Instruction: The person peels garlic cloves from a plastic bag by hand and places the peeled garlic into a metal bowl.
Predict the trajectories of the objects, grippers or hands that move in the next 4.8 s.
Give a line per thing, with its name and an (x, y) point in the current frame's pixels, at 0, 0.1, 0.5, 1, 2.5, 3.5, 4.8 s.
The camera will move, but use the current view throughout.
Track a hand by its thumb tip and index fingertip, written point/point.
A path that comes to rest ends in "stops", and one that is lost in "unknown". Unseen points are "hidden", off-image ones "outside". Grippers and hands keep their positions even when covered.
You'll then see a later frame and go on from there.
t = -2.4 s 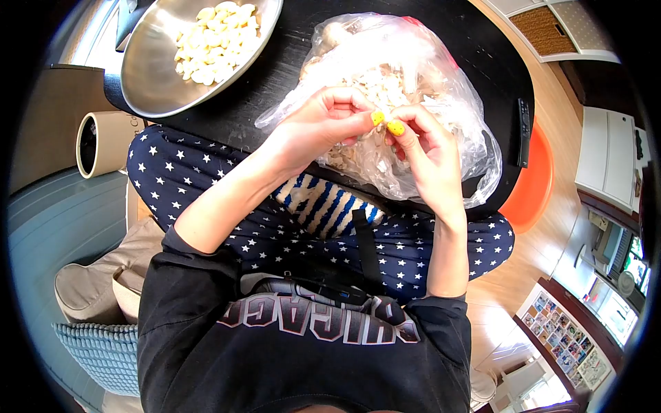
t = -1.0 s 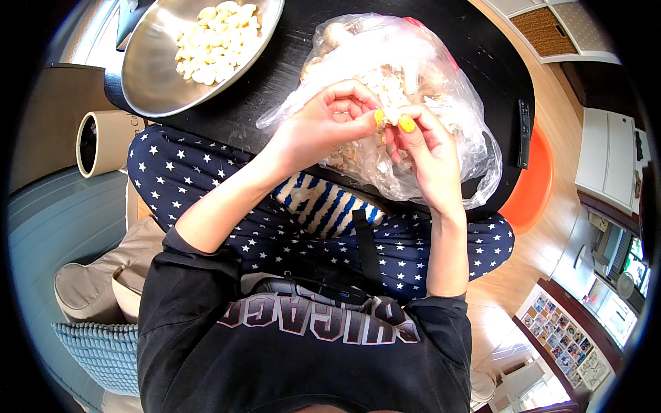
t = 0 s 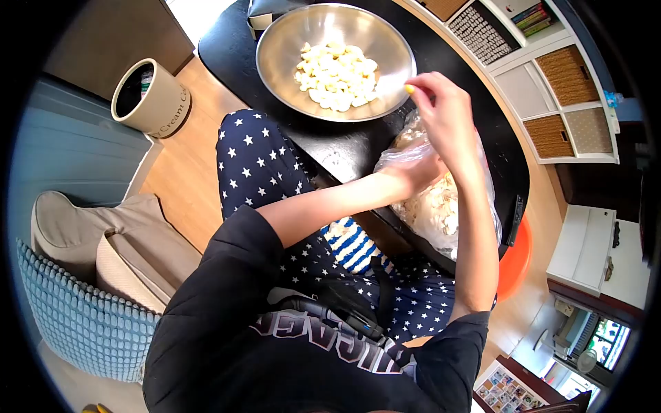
clear plastic bag of garlic: (436, 188) (434, 189) (446, 194) (452, 193) stops
left hand: (438, 174)/(446, 162) (437, 175)/(445, 164) (447, 187)/(448, 181) (419, 214)/(433, 221) (416, 218)/(431, 223) (419, 220)/(433, 224) (437, 215)/(453, 212)
right hand: (414, 88)/(412, 82) (435, 108)/(439, 109) (473, 219)/(473, 206) (445, 236)/(451, 227) (453, 244)/(461, 238) (461, 230)/(464, 227) (466, 232)/(470, 232)

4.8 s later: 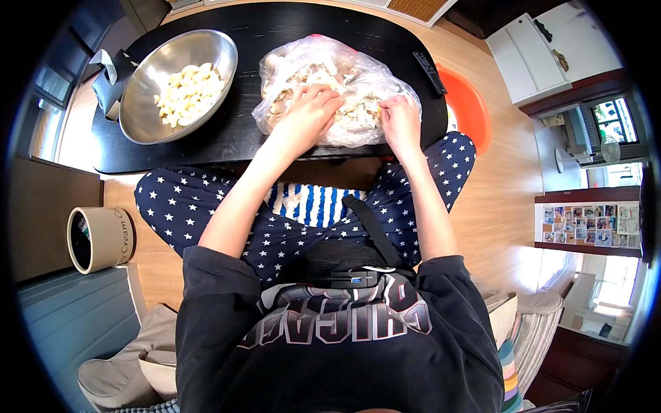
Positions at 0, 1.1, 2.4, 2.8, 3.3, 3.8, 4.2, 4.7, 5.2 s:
small garlic clove: hidden (346, 96) (334, 89) (330, 82) (334, 94) (323, 80) (333, 85) (328, 88) (326, 82)
left hand: (331, 117)/(342, 102) (335, 103)/(342, 89) (329, 91)/(333, 92) (324, 89)/(332, 87) (327, 92)/(339, 96) (316, 83)/(330, 77) (329, 91)/(337, 80) (321, 94)/(331, 85) (319, 88)/(326, 78)
right hand: (381, 111)/(384, 108) (349, 104)/(345, 94) (346, 92)/(346, 85) (347, 96)/(349, 90) (343, 100)/(345, 94) (357, 112)/(356, 108) (342, 92)/(341, 84) (337, 93)/(337, 84) (335, 82)/(335, 76)

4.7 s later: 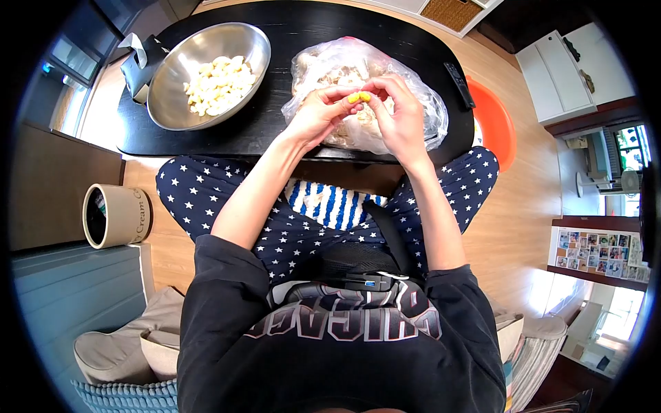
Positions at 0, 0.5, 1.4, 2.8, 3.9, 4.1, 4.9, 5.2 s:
small garlic clove: (359, 93) (358, 86) (389, 72) (364, 69) (366, 61) (362, 60) (362, 66) (367, 62)
left hand: (351, 98)/(362, 90) (350, 92)/(357, 82) (384, 72)/(392, 73) (359, 68)/(363, 66) (360, 65)/(362, 61) (356, 64)/(358, 62) (355, 67)/(362, 66) (362, 68)/(367, 65)
right hand: (368, 98)/(368, 89) (367, 87)/(367, 81) (393, 78)/(397, 72) (383, 62)/(381, 58) (374, 63)/(376, 56) (369, 66)/(371, 57) (377, 64)/(377, 58) (376, 64)/(377, 56)

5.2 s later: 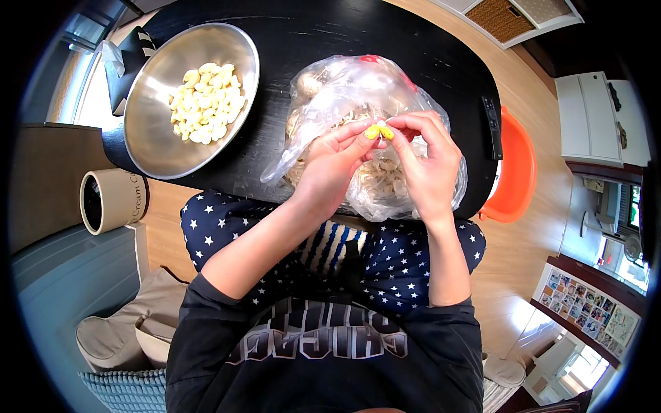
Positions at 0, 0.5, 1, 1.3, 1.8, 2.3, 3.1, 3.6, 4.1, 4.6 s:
small garlic clove: (380, 126) (379, 125) (371, 119) (374, 120) (369, 125) (365, 129) (390, 120) (388, 119) (378, 119) (381, 118)
left hand: (371, 134)/(382, 123) (372, 133)/(378, 119) (361, 124)/(372, 119) (361, 124)/(373, 121) (362, 126)/(359, 133) (357, 124)/(359, 132) (352, 123)/(356, 136) (361, 128)/(366, 124) (371, 125)/(372, 114) (376, 130)/(379, 120)
right hand: (391, 133)/(395, 124) (389, 135)/(393, 129) (403, 127)/(404, 123) (391, 131)/(391, 126) (372, 135)/(371, 126) (366, 137)/(366, 127) (399, 119)/(385, 118) (395, 118)/(387, 110) (385, 122)/(380, 114) (390, 130)/(383, 112)

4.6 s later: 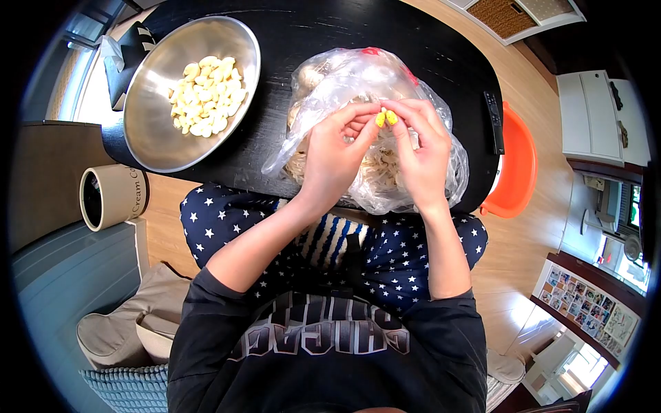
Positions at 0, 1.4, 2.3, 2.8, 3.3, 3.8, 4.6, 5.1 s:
clear plastic bag of garlic: (370, 128) (370, 128) (357, 136) (379, 136) stops
left hand: (379, 122)/(381, 112) (369, 128)/(368, 119) (352, 136)/(353, 124) (371, 144)/(366, 136) (383, 155)/(396, 145) (397, 155)/(390, 148) (387, 157)/(397, 161) (392, 160)/(395, 159)
right hand: (393, 122)/(386, 103) (391, 116)/(395, 98) (410, 115)/(404, 100) (432, 184)/(429, 174) (421, 168)/(421, 161) (397, 154)/(392, 153) (400, 160)/(402, 163) (407, 157)/(403, 164)

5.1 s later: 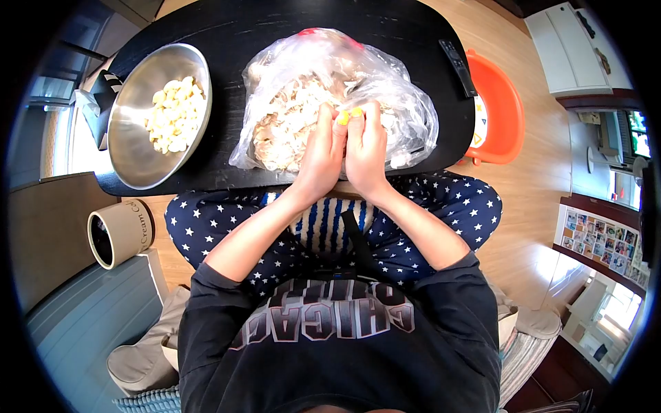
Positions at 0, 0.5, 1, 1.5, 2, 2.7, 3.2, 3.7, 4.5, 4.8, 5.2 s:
partial garlic bulb: (346, 121) (350, 122) (327, 116) (344, 121) (355, 127) hidden hidden hidden hidden hidden hidden
plump garlic clove: hidden hidden hidden (350, 98) (370, 93) (350, 106) (337, 100) (345, 102) (339, 107) (340, 109) (332, 114)
left hand: (340, 118)/(345, 118) (347, 116)/(346, 120) (321, 104)/(337, 109) (329, 106)/(347, 106) (350, 128)/(351, 106) (344, 111)/(345, 104) (329, 101)/(335, 96) (334, 102)/(341, 102) (327, 103)/(339, 98) (328, 103)/(339, 97) (322, 106)/(332, 99)
right hand: (354, 111)/(354, 120) (362, 107)/(358, 114) (327, 120)/(331, 109) (358, 88)/(350, 93) (380, 89)/(367, 83) (356, 103)/(350, 97) (364, 105)/(362, 97) (355, 105)/(355, 93) (350, 109)/(346, 98) (349, 108)/(346, 95) (343, 109)/(341, 98)

